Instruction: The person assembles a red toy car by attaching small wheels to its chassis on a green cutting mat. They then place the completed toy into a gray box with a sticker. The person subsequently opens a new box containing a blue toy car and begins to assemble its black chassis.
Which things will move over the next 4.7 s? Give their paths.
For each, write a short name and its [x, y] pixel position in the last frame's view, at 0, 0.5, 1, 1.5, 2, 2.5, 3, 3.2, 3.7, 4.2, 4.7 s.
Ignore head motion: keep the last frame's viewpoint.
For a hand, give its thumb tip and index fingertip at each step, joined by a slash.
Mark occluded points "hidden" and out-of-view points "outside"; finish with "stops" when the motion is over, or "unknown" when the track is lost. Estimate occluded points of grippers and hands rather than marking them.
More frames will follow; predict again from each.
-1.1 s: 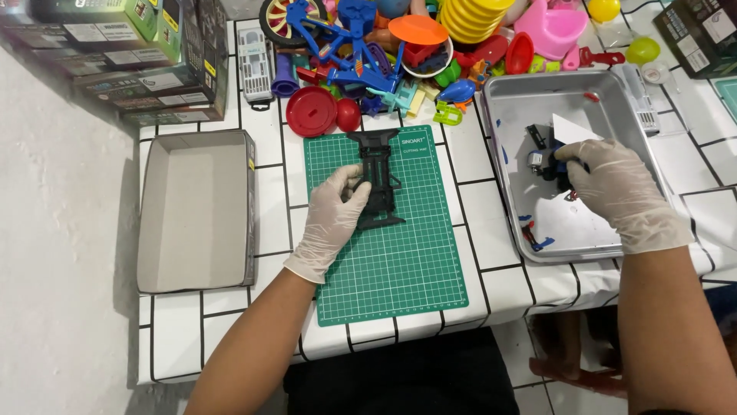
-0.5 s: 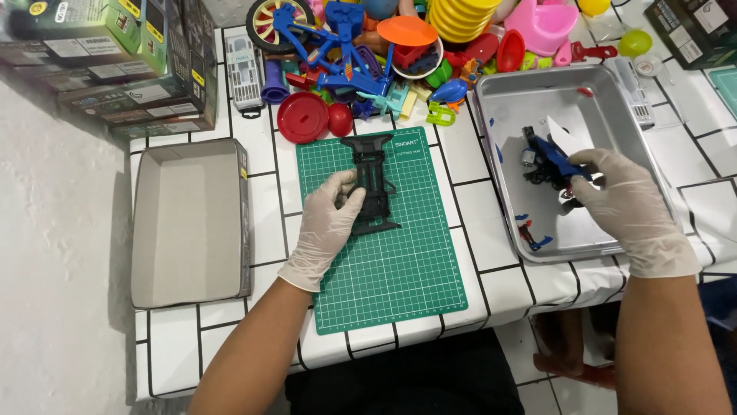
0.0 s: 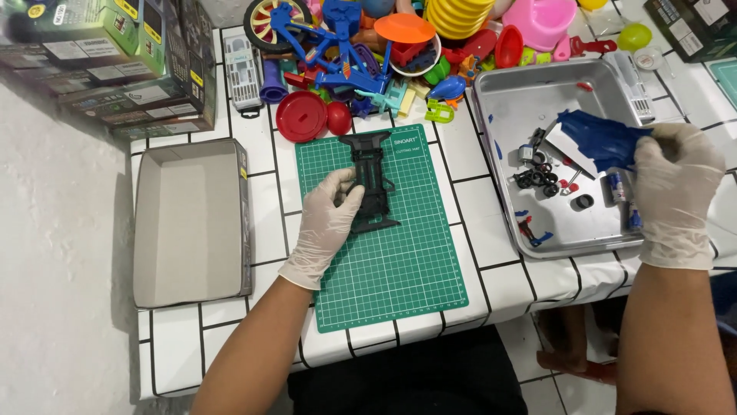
black toy car chassis: [370, 182] [371, 182] [371, 182] [372, 182] [371, 183] [371, 195] stops
blue toy car body shell: [602, 139] [516, 145] stops
sticker sheet: [570, 150] [571, 137] [554, 118] [543, 105] [528, 117] stops
small black toy wheel: hidden [551, 132] [551, 132] [564, 129] [576, 126] [570, 182] [555, 197] [555, 202] [530, 201] [374, 190] [374, 190]
left hand: [361, 189]/[360, 171] [362, 189]/[361, 171] [361, 189]/[360, 170] [362, 188]/[361, 171] [362, 190]/[360, 172] [361, 196]/[354, 192] [361, 186]/[359, 172] [359, 186]/[358, 172] [387, 195]/[393, 182] [386, 185]/[384, 167] [383, 184]/[383, 171]
right hand: [651, 140]/[644, 131] [572, 141]/[569, 128] [583, 134]/[579, 137] [589, 91]/[579, 76] [576, 134]/[577, 125] [565, 191]/[562, 177] [550, 201]/[547, 188] [551, 203]/[548, 190] [535, 204]/[539, 185] [382, 187]/[387, 175] [381, 196]/[387, 184]

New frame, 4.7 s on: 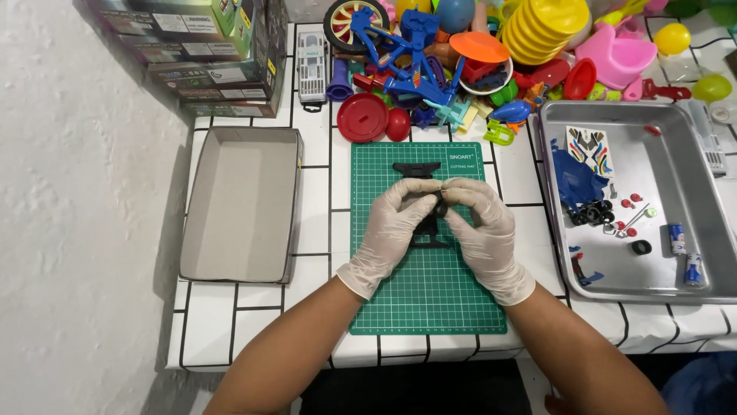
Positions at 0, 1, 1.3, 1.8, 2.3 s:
left hand: [440, 196]/[441, 184] [443, 199]/[438, 187] [445, 203]/[439, 192] [447, 202]/[444, 185] [453, 213]/[453, 187]

